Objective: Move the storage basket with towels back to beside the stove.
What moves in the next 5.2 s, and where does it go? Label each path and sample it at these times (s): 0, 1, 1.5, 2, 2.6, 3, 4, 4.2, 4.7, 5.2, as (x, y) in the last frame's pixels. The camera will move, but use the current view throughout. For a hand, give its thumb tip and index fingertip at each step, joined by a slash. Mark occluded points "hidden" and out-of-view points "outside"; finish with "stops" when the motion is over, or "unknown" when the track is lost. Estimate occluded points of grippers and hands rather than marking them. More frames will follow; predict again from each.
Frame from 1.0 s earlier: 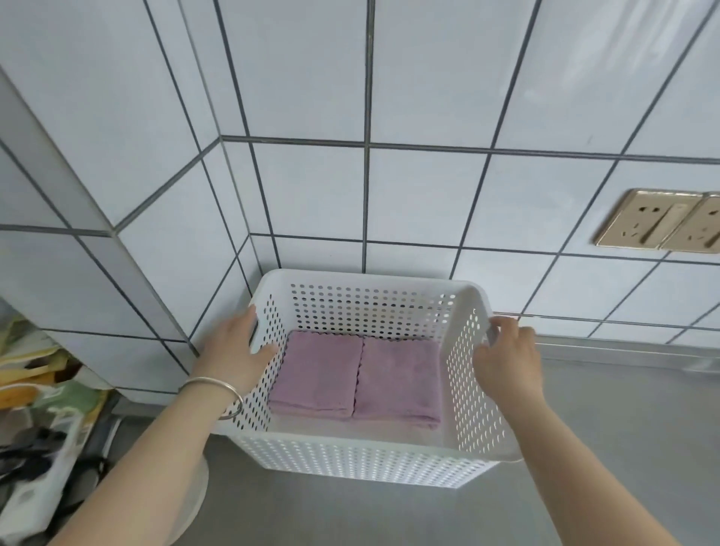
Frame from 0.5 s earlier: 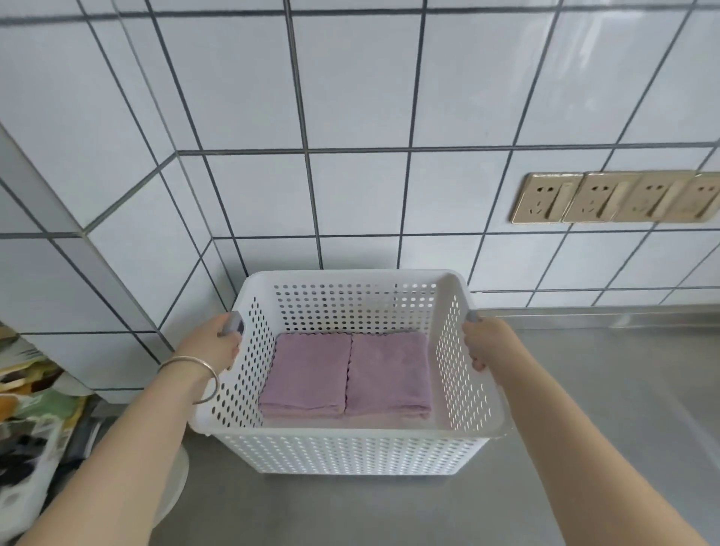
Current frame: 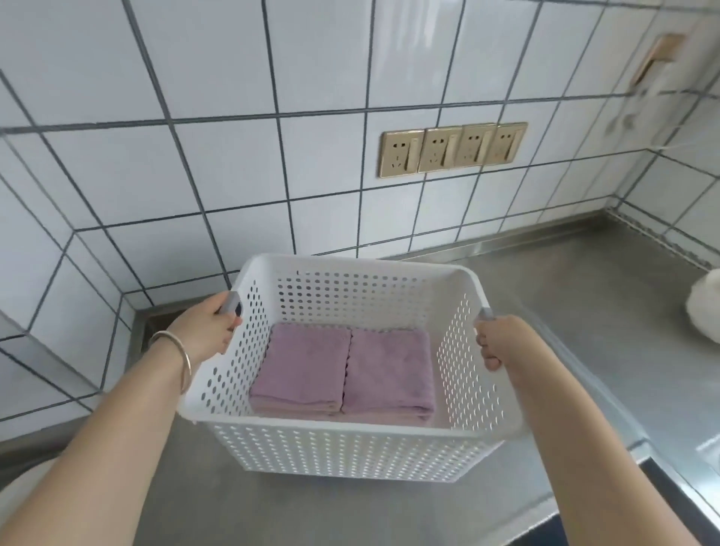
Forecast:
left hand: (233, 304)/(247, 289) outside unknown

